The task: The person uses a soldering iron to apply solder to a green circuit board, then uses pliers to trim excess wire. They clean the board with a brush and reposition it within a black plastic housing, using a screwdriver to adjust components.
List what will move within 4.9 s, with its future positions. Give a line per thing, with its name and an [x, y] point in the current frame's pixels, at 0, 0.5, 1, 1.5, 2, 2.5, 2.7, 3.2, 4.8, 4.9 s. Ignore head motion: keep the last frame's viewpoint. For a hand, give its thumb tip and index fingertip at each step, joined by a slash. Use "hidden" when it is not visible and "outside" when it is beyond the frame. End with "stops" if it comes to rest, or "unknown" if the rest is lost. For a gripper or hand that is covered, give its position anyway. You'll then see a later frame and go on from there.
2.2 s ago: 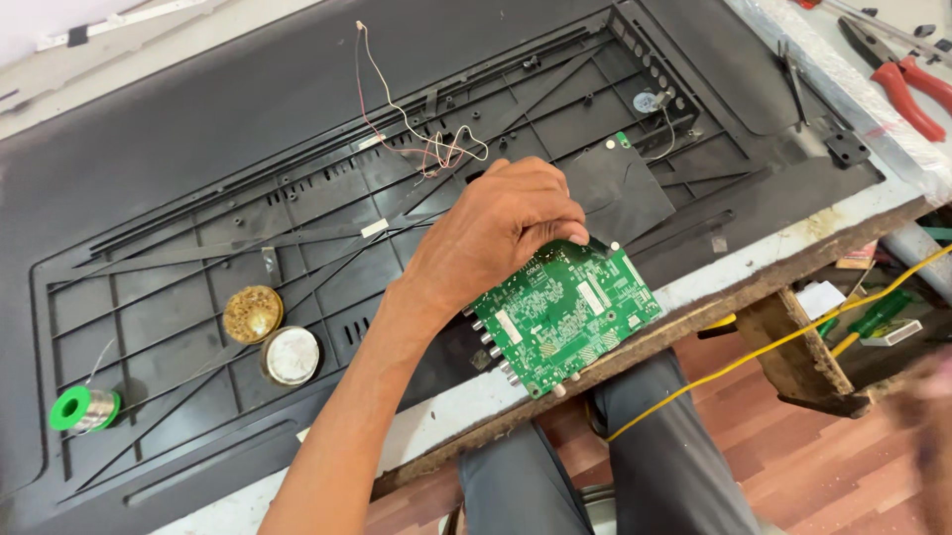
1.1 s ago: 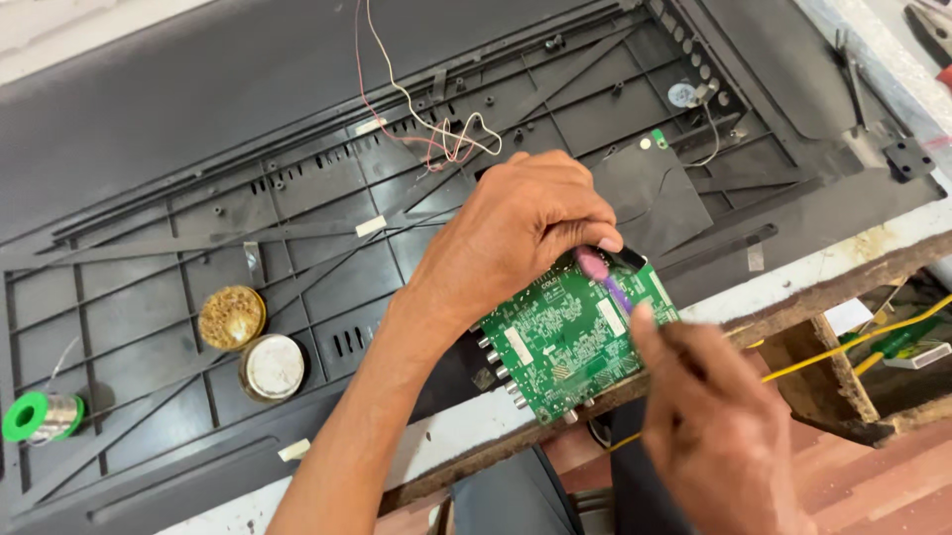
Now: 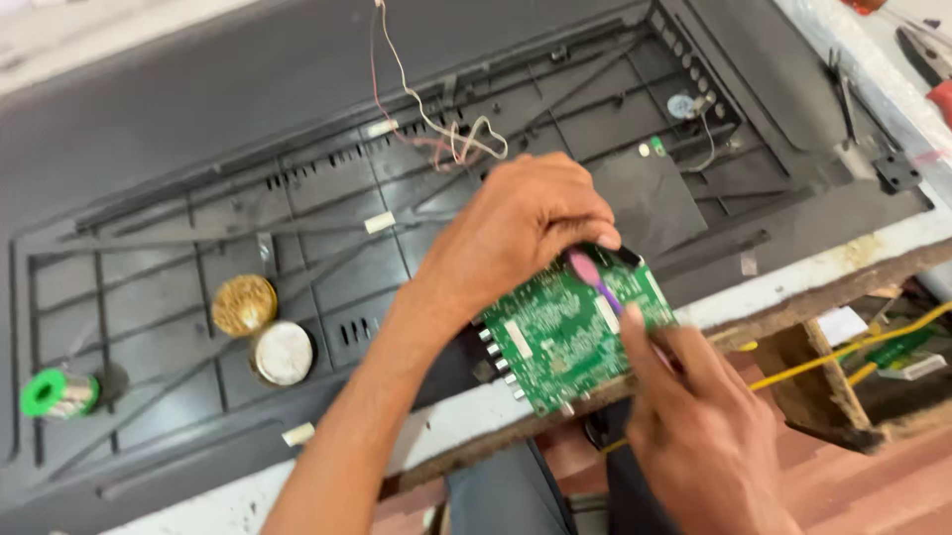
green circuit board: [577, 294] [570, 296] [569, 297] [568, 299] [567, 303] [567, 302] [568, 304] [566, 303] [622, 349] [617, 341]
pink and purple toothbrush: [625, 315] [614, 322] [611, 324] [607, 331] [594, 410] [550, 374] [566, 362] [644, 390] hidden outside
left hand: [616, 249]/[601, 236] [611, 250]/[595, 234] [606, 249]/[593, 233] [603, 251]/[591, 238] [605, 253]/[590, 237] [605, 254]/[589, 238] [608, 257]/[591, 240] [564, 247]/[604, 197] [679, 405]/[660, 287] [714, 462]/[660, 319]
right hand: [641, 385]/[619, 322] [634, 392]/[613, 326] [629, 398]/[611, 327] [619, 393]/[599, 322] [586, 390]/[586, 353] [563, 379]/[568, 298] [571, 375]/[570, 281] [627, 355]/[632, 287] unknown

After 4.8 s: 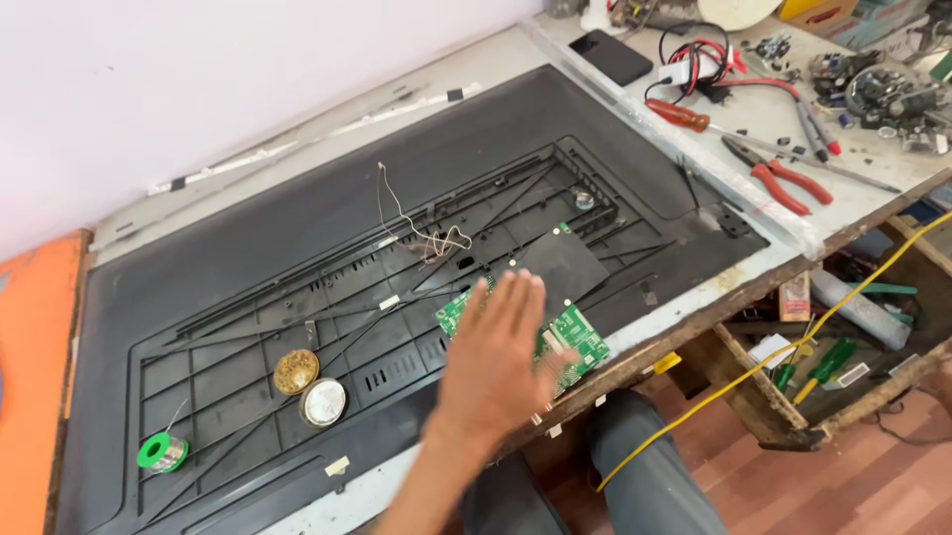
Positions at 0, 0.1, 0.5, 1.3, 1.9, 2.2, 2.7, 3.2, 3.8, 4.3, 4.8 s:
green circuit board: [524, 317] [527, 319] [533, 322] [543, 328] [534, 327] [546, 325] [498, 167] [487, 173] [509, 149] [501, 167] [497, 170]
pink and purple toothbrush: hidden [926, 337] [824, 349] [814, 341] stops
left hand: [570, 350]/[533, 273] [608, 392]/[548, 299] [589, 392]/[555, 313] [474, 319]/[480, 279] [452, 349]/[487, 304] [457, 338]/[492, 305] [410, 196]/[418, 183] [420, 96]/[430, 118] [431, 189]/[434, 189] [438, 198]/[442, 199] [425, 184]/[437, 186]

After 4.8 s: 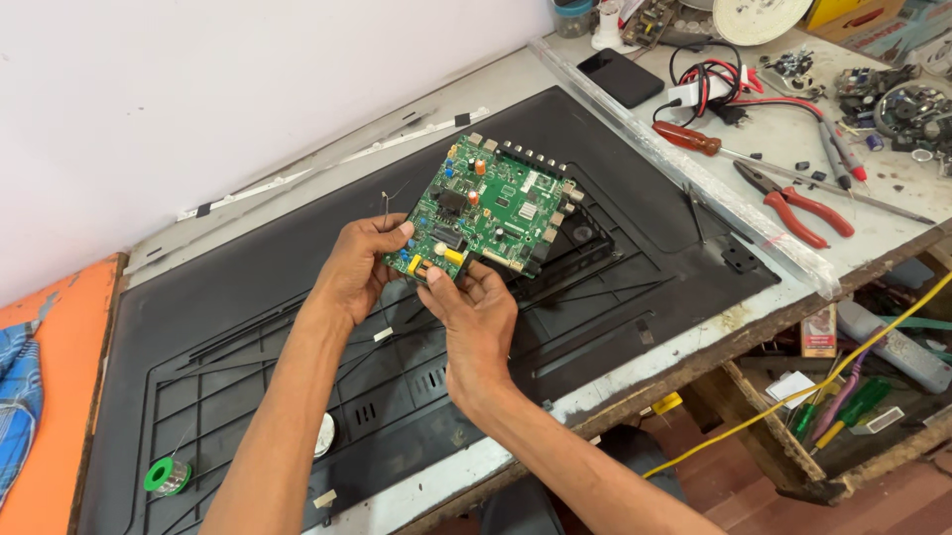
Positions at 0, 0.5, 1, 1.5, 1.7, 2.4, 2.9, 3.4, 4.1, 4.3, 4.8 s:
green circuit board: [485, 211] [484, 237] [472, 241] [463, 220] [475, 243] [488, 226] [496, 230] [507, 223] [510, 222] stops
short piece of solder wire: hidden hidden hidden hidden hidden hidden hidden hidden [611, 231] [619, 229] [763, 211]
left hand: [411, 226]/[425, 227] [406, 223]/[420, 232] [398, 210]/[407, 220] [388, 199]/[398, 208] [405, 219]/[414, 221] [420, 207]/[428, 212] [435, 207]/[443, 213] [450, 197]/[452, 210] [453, 199]/[461, 208] [454, 198]/[460, 204] [452, 199]/[451, 207]
right hand: [433, 271]/[444, 260] [425, 317]/[435, 295] [576, 312]/[588, 280] [665, 262]/[674, 240] [650, 250]/[658, 229] [656, 242]/[665, 226] [646, 222]/[649, 208] [642, 214]/[645, 203] [618, 223]/[618, 205] [601, 231]/[604, 204] [568, 238]/[568, 227]

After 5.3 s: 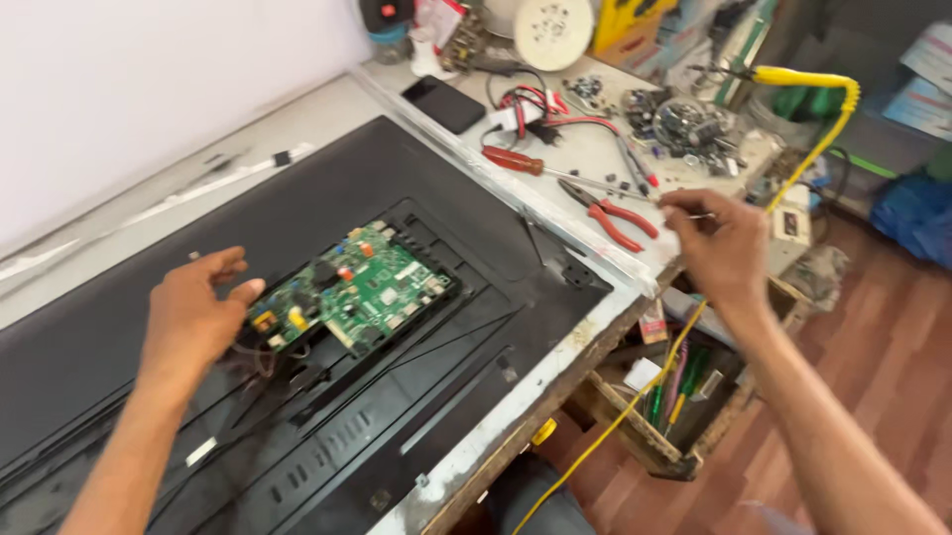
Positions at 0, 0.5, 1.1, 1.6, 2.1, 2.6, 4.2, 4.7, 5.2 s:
long screwdriver with orange-red handle: [580, 180] [587, 190] [542, 116] [250, 253] [186, 281] [176, 286] [211, 261] [208, 265] [152, 304]
left hand: [265, 278]/[247, 246] [181, 512]/[156, 446] [211, 374]/[190, 321] [235, 401]/[222, 357] [248, 394]/[235, 369] [248, 393]/[236, 374] [256, 393]/[254, 374] stops
right hand: [664, 213]/[662, 200] [594, 193]/[606, 198] [559, 123]/[560, 129] [248, 256]/[238, 238] [163, 330]/[156, 312] [157, 346]/[147, 327] unknown

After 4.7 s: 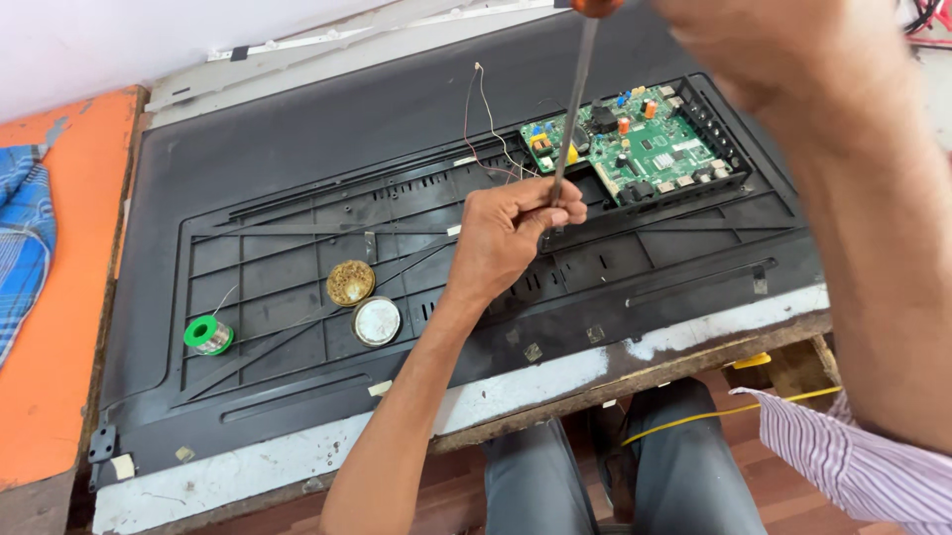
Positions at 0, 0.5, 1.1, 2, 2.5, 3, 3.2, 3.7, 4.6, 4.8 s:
long screwdriver with orange-red handle: [585, 59] [569, 70] [598, 57] [589, 51] [595, 57] [632, 123] [522, 229] [500, 256] [491, 260] [491, 260]
left hand: [563, 208]/[579, 191] [564, 203]/[570, 187] [575, 229]/[564, 212] [554, 261]/[553, 244] [562, 256]/[553, 243] [481, 225]/[476, 220] [433, 211]/[425, 216] [427, 214]/[417, 213] [570, 217]/[559, 199] [596, 239]/[588, 220]

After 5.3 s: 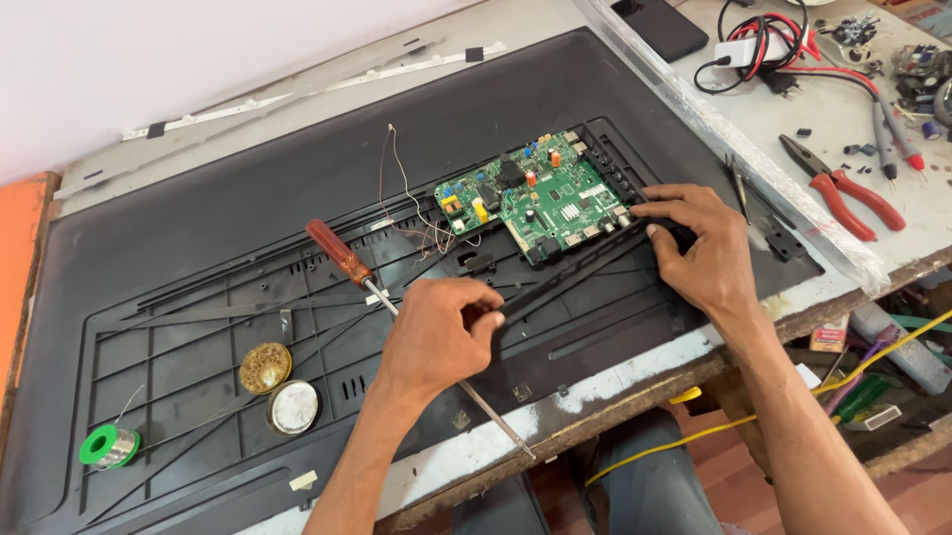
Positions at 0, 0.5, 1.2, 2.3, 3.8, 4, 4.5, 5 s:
black plastic strip with port cutouts: [573, 272] [569, 273] [565, 243] [566, 234] [560, 222] stops
left hand: [500, 316]/[498, 301] [509, 275]/[479, 172] [541, 276]/[512, 154] [538, 266]/[510, 140] [539, 270]/[511, 145] [538, 276]/[512, 152] [546, 268]/[512, 151] [539, 280]/[528, 163]
right hand: [655, 231]/[638, 206] [657, 227]/[649, 195] [647, 212]/[653, 174] [646, 215]/[652, 175] [664, 214]/[646, 207] [674, 212]/[654, 212] [663, 212]/[647, 183] [668, 219]/[654, 181]

